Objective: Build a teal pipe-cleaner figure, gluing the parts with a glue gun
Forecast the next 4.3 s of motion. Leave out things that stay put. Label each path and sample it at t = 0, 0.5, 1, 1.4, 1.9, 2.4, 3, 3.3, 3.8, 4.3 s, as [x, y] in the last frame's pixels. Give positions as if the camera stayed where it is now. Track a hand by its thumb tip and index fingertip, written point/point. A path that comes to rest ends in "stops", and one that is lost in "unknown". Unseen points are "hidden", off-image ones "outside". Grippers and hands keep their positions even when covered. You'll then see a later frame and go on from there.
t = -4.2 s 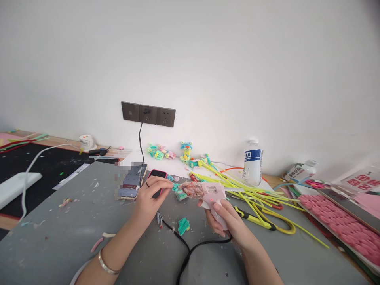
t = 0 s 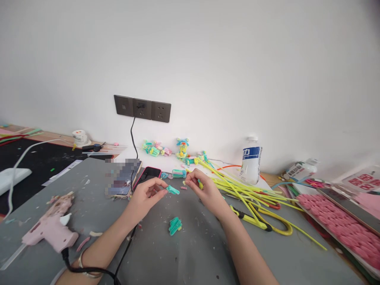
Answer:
small teal pipe-cleaner limb: [173, 190] [177, 199] [178, 202] [178, 201] [177, 198] [176, 198] [175, 199] [175, 199] [176, 198] [174, 192]
tiny yellow pipe-cleaner bit: [185, 183] [178, 195] [177, 197] [177, 197] [176, 195] [176, 195] [175, 197] [175, 197] [175, 195] hidden
left hand: [168, 190]/[166, 190] [169, 197]/[171, 197] [169, 198]/[171, 199] [169, 197]/[171, 199] [168, 194]/[171, 197] [168, 195]/[171, 196] [168, 196]/[171, 197] [167, 196]/[170, 198] [168, 195]/[170, 197] [168, 192]/[167, 191]
right hand: [186, 180]/[187, 185] [179, 190]/[182, 198] [177, 193]/[181, 200] [178, 192]/[181, 198] [177, 190]/[180, 196] [177, 193]/[180, 199] [179, 197]/[181, 200] [179, 198]/[181, 200] [178, 194]/[180, 198] [124, 214]/[129, 226]

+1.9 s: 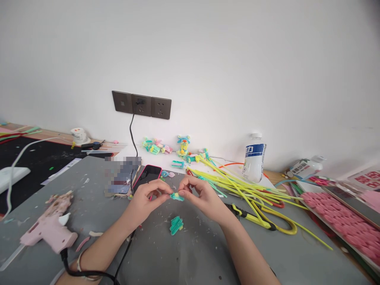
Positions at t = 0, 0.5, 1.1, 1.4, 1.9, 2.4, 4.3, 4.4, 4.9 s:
small teal pipe-cleaner limb: [178, 197] [177, 198] [176, 198] [176, 198] [177, 197] [175, 191] hidden [171, 191] [173, 198]
left hand: [168, 194]/[172, 196] [169, 194]/[171, 196] [168, 195]/[171, 196] [168, 195]/[171, 197] [169, 194]/[171, 196] [169, 191]/[167, 190] [166, 189]/[167, 189] [168, 191]/[167, 191] [170, 196]/[169, 198]
right hand: [178, 189]/[181, 195] [178, 192]/[181, 198] [180, 197]/[182, 200] [180, 198]/[182, 200] [179, 193]/[181, 197] [122, 215]/[128, 228] [158, 185]/[153, 170] [193, 166]/[191, 157] [181, 171]/[174, 161]

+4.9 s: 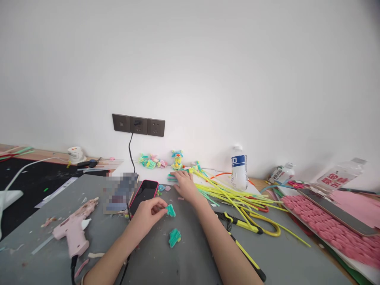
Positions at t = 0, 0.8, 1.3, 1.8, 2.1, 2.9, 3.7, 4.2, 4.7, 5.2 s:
teal pipe-cleaner cylinder with blue top: [172, 177] [176, 181] [168, 202] [165, 199] [165, 199] [166, 210] [159, 207] [158, 208] [163, 205] [161, 208]
yellow and teal pipe-cleaner piece: [196, 195] [196, 195] [194, 190] [193, 186] [189, 193] [189, 194] [173, 203] [172, 206] [177, 194] [174, 200]
left hand: [168, 209]/[167, 211] [163, 200]/[163, 190] [171, 209]/[169, 193] [168, 205]/[159, 202] [168, 205]/[159, 201] [168, 213]/[158, 214] [167, 205]/[170, 203] [168, 207]/[166, 212] [164, 202]/[160, 212] [167, 207]/[170, 202]
right hand: [177, 184]/[170, 175] [179, 182]/[178, 179] [186, 187]/[185, 187] [195, 188]/[195, 183] [188, 191]/[186, 189] [193, 192]/[187, 191] [173, 198]/[174, 200] [171, 201]/[174, 200] [179, 185]/[182, 192] [175, 190]/[177, 196]

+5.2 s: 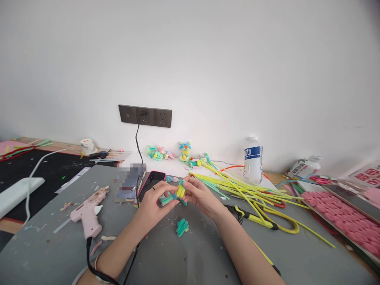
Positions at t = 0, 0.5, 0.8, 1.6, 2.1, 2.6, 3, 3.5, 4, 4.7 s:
yellow and teal pipe-cleaner piece: [181, 191] [183, 185] [184, 183] [175, 191] [189, 186] [178, 196] [173, 187] [174, 188] [174, 189] [177, 191]
left hand: [175, 197]/[177, 193] [174, 197]/[176, 204] [174, 196]/[168, 208] [168, 192]/[168, 200] [176, 198]/[168, 212] [177, 199]/[176, 198] [170, 191]/[168, 191] [171, 192]/[168, 193] [171, 193]/[167, 195] [174, 194]/[170, 196]
right hand: [182, 181]/[184, 187] [186, 176]/[187, 183] [188, 176]/[189, 181] [174, 189]/[177, 188] [189, 174]/[196, 184] [178, 182]/[185, 195] [191, 171]/[187, 183] [180, 180]/[182, 186] [182, 182]/[182, 189] [173, 193]/[172, 187]

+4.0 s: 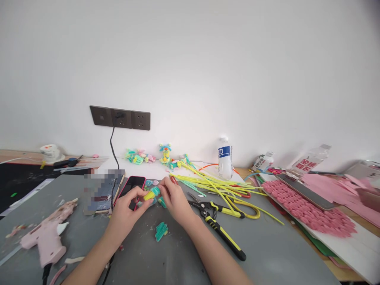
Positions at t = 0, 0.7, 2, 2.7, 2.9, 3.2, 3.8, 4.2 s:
pink glue gun: [46, 234] [46, 234] [46, 234] [42, 228] [45, 207] [146, 200] [174, 217] [174, 216]
teal pipe-cleaner cylinder with blue top: [151, 201] [146, 201] [146, 190] [144, 189] [145, 189] [145, 189] [149, 194] [150, 195]
yellow and teal pipe-cleaner piece: [152, 194] [154, 195] [179, 191] stops
left hand: [149, 198]/[145, 200] [152, 199]/[148, 201] [149, 194]/[148, 190] [148, 195]/[144, 193] [148, 195]/[145, 193] [150, 198]/[148, 190] stops
right hand: [160, 186]/[160, 193] [149, 198]/[149, 192] [72, 244]/[71, 242] [48, 251]/[72, 217] [25, 239]/[55, 210] [147, 213]/[140, 214] [172, 225]/[159, 225] [171, 225]/[160, 228]

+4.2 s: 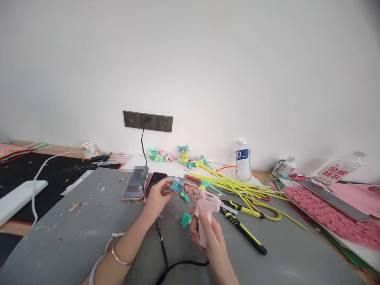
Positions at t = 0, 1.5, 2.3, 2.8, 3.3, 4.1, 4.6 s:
pink glue gun: [204, 203] [201, 207] [201, 208] [207, 208] [196, 194] [189, 192] [83, 200]
right hand: [201, 211]/[189, 215] [196, 215]/[191, 231] [194, 217]/[192, 236] [201, 216]/[198, 239] [193, 205]/[194, 194] [188, 203]/[195, 181] [86, 231]/[100, 186]

